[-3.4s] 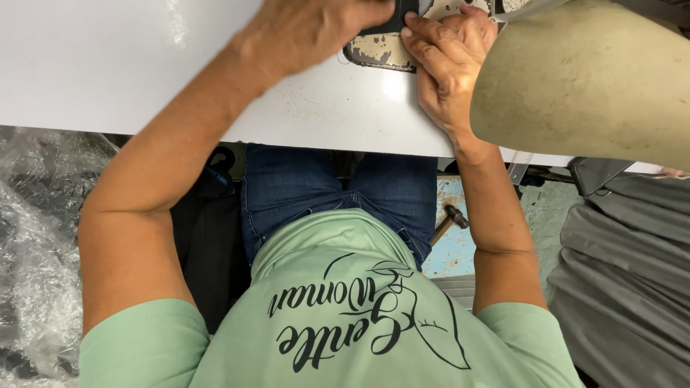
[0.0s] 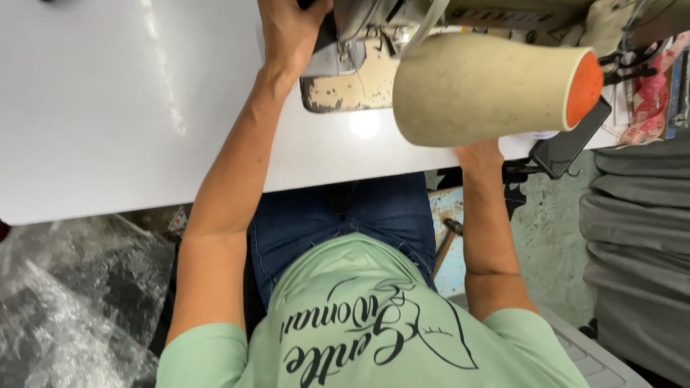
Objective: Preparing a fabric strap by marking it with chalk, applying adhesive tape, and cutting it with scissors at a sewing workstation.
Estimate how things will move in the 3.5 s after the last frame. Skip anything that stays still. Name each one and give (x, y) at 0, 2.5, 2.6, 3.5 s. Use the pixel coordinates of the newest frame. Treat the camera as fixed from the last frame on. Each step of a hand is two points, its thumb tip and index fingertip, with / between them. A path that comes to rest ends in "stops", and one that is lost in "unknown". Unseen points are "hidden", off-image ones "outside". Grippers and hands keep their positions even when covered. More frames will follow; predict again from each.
right hand: (491, 70)/(507, 55) (389, 160)/(369, 147) (389, 167)/(372, 154) (377, 179)/(374, 163)

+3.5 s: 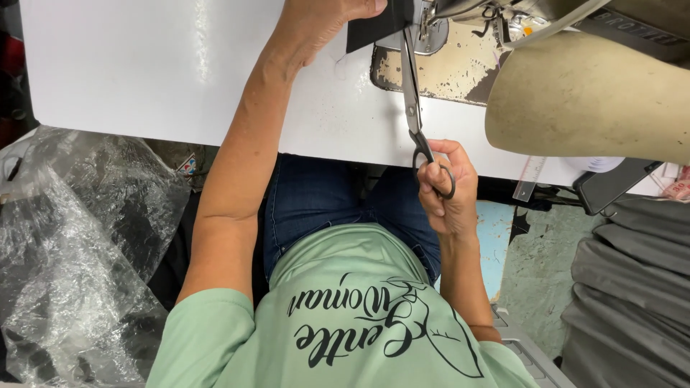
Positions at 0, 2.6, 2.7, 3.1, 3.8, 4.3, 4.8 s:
black fabric strap: (377, 26) (329, 88) (305, 77) (307, 58) (254, 66) (333, 112) (349, 126)
metal tailor's scissors: (415, 121) (474, 110) stops
clear plastic ruler: (528, 177) (528, 177) (528, 177) (528, 177) (606, 168) (500, 174) (333, 116)
right hand: (431, 164)/(427, 149) (363, 132)/(351, 106) (347, 127)/(343, 98) (536, 174)/(545, 165) (602, 207)/(607, 197) (562, 227)/(559, 227) (389, 145)/(404, 125)

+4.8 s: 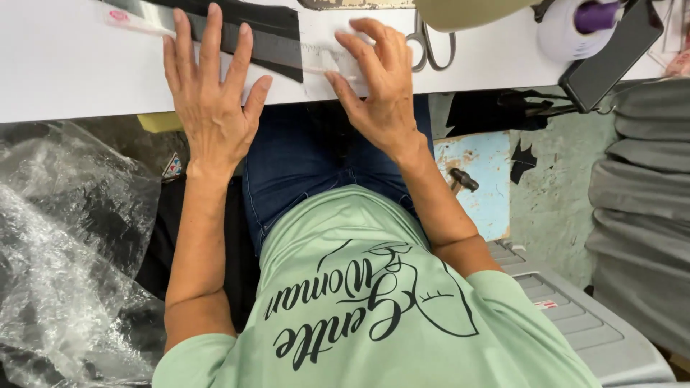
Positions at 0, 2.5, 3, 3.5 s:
black fabric strap: (250, 32) (250, 32) (250, 32) (261, 88)
clear plastic ruler: (257, 45) (296, 45) (304, 55) (312, 66)
left hand: (271, 78)/(249, 23) (285, 38)/(285, 10) unknown

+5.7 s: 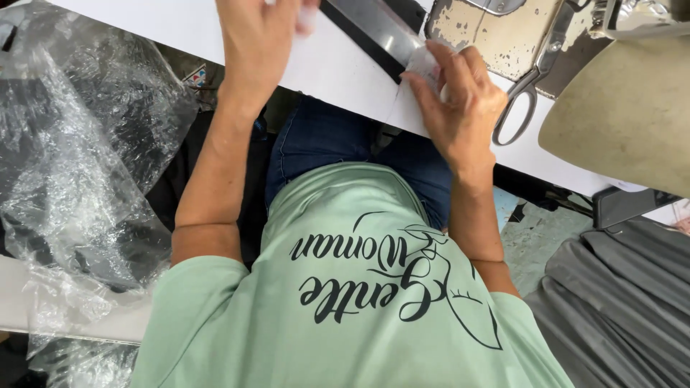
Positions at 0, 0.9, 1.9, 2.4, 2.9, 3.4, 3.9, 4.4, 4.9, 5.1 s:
black fabric strap: (361, 34) (377, 42) (358, 19) stops
clear plastic ruler: (375, 26) (376, 48) (377, 43) (377, 45) (376, 40) (370, 35) (346, 14) (333, 4) stops
pale tailor's chalk: (445, 93) (443, 110) (443, 108) (453, 46) (413, 32) (409, 33) (394, 22) (387, 16) (376, 5) (376, 5)
left hand: outside/(309, 1) (385, 71)/(378, 59) (384, 66)/(382, 55) (383, 67)/(380, 56) (378, 52)/(385, 53) (372, 54)/(385, 52) (372, 52)/(385, 50) (370, 54)/(384, 48) (366, 53)/(381, 47) (367, 55)/(379, 50)
right hand: (405, 71)/(435, 42) (403, 88)/(427, 64) (406, 84)/(428, 66) (444, 54)/(478, 14) (416, 32)/(415, 9) (412, 32)/(405, 11) (398, 19)/(392, 3) (393, 13)/(382, 1) (382, 2)/outside (382, 3)/outside

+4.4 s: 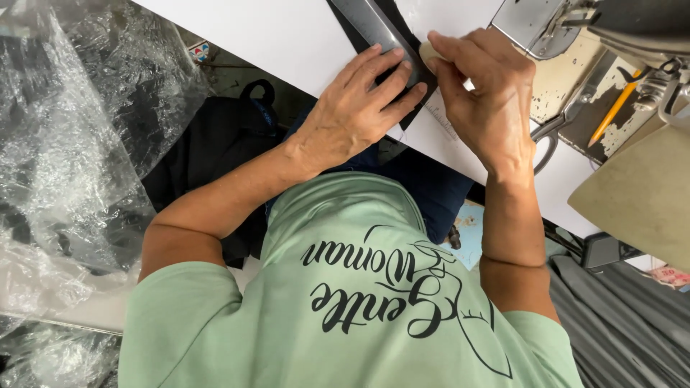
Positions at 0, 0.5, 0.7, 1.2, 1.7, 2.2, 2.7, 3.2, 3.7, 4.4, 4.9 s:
clear plastic ruler: (377, 30) (377, 30) (378, 30) (381, 27) (395, 52) (394, 57) (395, 56) (395, 56) (397, 55) (383, 23) (378, 32)
pale tailor's chalk: (431, 54) (423, 42) (423, 42) (422, 41) (422, 43) (423, 46) (422, 47) (423, 48) (423, 47) (406, 10) (408, 10)
left hand: (406, 85)/(421, 83) (402, 84)/(419, 82) (402, 86)/(416, 84) (405, 90)/(413, 86) (422, 81)/(377, 17) (417, 75)/(375, 19) (421, 72)/(375, 14) (424, 73)/(375, 14) (425, 76)/(377, 13) (423, 76)/(379, 11) (407, 69)/(360, 10)
right hand: (437, 52)/(430, 39) (428, 40)/(420, 31) (428, 40)/(421, 29) (429, 39)/(421, 27) (431, 42)/(421, 31) (433, 45)/(423, 34) (430, 44)/(423, 34) (428, 45)/(422, 35) (428, 44)/(422, 34) (416, 10)/outside (415, 11)/outside

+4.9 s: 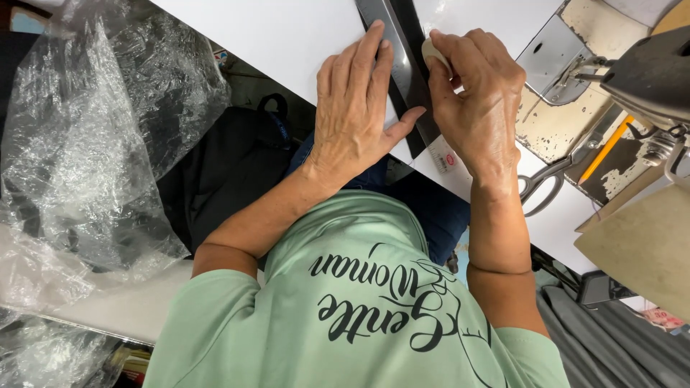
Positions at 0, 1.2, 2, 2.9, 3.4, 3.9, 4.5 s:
clear plastic ruler: (401, 67) (404, 59) (408, 52) (402, 67) (398, 53) stops
pale tailor's chalk: (433, 53) (430, 54) outside (423, 64) (422, 63) (423, 62) outside
left hand: (424, 102)/(387, 46) (425, 100)/(392, 35) (428, 103)/(395, 39) (416, 106)/(388, 34) (414, 92)/(383, 19) (413, 93)/(383, 18) (413, 96)/(385, 6)
right hand: (440, 54)/(434, 40) (437, 51)/(429, 42) outside (432, 64)/(421, 51) (429, 63)/(421, 50) (430, 63)/(422, 47) outside

